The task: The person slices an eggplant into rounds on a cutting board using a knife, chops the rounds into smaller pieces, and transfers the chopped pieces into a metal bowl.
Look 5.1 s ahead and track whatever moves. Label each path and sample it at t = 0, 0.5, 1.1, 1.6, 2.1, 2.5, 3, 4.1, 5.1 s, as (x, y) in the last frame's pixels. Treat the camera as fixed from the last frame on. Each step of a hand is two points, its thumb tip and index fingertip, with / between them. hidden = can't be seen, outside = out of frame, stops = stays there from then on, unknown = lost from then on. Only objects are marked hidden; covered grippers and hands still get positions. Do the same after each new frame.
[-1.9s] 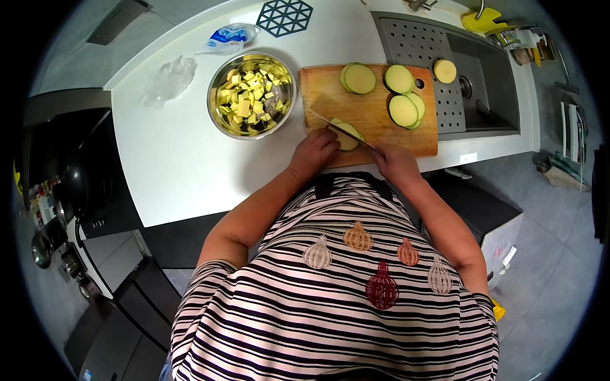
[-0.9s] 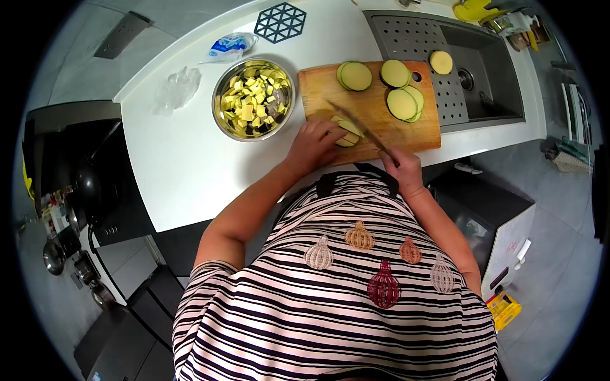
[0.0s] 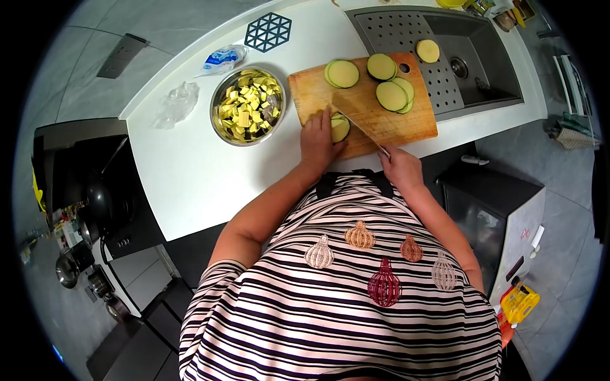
cleaver knife: (367, 135) (371, 126) (360, 133) (346, 122) (342, 131) (337, 121) (351, 124) (343, 135) (381, 148)
left hand: (343, 144)/(328, 107) (333, 132)/(328, 118) (334, 127)/(330, 124) (330, 132)/(325, 127) (328, 137)/(326, 133) (333, 148)/(324, 139) (325, 120)/(321, 111) (326, 145)/(322, 134) (328, 120)/(329, 109)
right hand: (381, 155)/(383, 149) (390, 151)/(391, 148) (383, 156)/(385, 152) (365, 143)/(368, 141) (360, 152)/(367, 152) (356, 143)/(359, 141) (367, 151)/(370, 147) (360, 156)/(362, 152) (399, 175)/(402, 170)

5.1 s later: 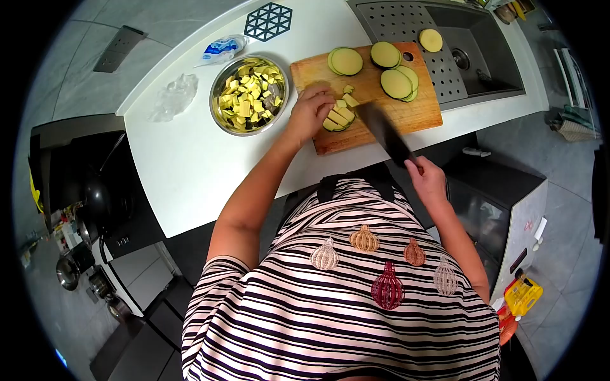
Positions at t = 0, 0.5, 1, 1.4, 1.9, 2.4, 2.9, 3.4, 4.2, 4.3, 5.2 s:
cleaver knife: (387, 136) (383, 140) (367, 137) (347, 137) (309, 115) (324, 108) (386, 117) (406, 121) (400, 121) (399, 123) (387, 126)
eggplant round cut into pieces: (339, 113) (345, 109) (343, 112) (330, 103) (261, 85) (261, 91) stops
round eggplant slice: (347, 61) (347, 61) (347, 61) (347, 61) (347, 61) (347, 61) (347, 61) (344, 57) (342, 58) (341, 74) (335, 113)
left hand: (333, 108)/(333, 97) (351, 120)/(354, 89) (358, 124)/(350, 97) (344, 106)/(326, 87) (272, 82)/(250, 74) (311, 100)/(276, 72) (307, 78)/(293, 62) (351, 72)/(338, 42) (351, 71)/(341, 47) (345, 85)/(336, 59) (333, 131)/(326, 98)
right hand: (406, 163)/(409, 159) (390, 156)/(388, 168) (373, 151)/(372, 163) (348, 148)/(350, 159) (325, 131)/(332, 141) (343, 121)/(348, 128) (410, 140)/(414, 141) (429, 146)/(433, 151) (424, 146)/(430, 152) (423, 149)/(429, 153) (413, 149)/(414, 145)

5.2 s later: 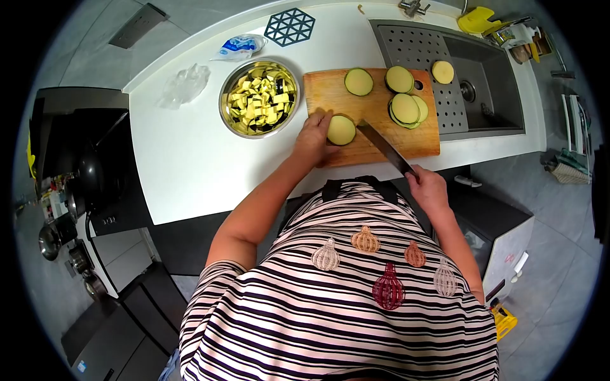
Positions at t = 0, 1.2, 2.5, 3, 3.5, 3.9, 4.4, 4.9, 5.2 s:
cleaver knife: (387, 150) (348, 129) (340, 140) (377, 131) (373, 140) (362, 140) (353, 131) (346, 133) (345, 134)
left hand: (335, 147)/(333, 114) (333, 147)/(336, 140) (327, 150)/(332, 144) (334, 139)/(351, 115) (346, 144)/(330, 107) (340, 138)/(339, 134) (335, 139)/(335, 134) (335, 145)/(333, 138) (330, 147)/(328, 140)
right hand: (409, 175)/(410, 172) (376, 147)/(379, 145) (369, 154)/(371, 153) (386, 157)/(388, 154) (390, 165)/(393, 166) (384, 160)/(384, 154) (371, 151)/(370, 147) (367, 157)/(371, 158) (364, 156)/(366, 155)

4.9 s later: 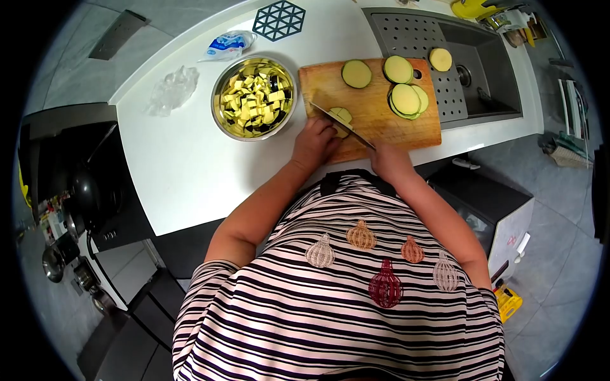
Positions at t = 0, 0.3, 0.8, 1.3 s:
cleaver knife: (347, 129) (347, 130) (336, 129) (372, 125)
left hand: (337, 141)/(335, 134) (332, 144)/(330, 137) (330, 140)/(331, 136) (330, 147)/(322, 113)
right hand: (371, 152)/(375, 152) (368, 152)/(370, 150) (360, 151)/(365, 151) (380, 153)/(384, 164)

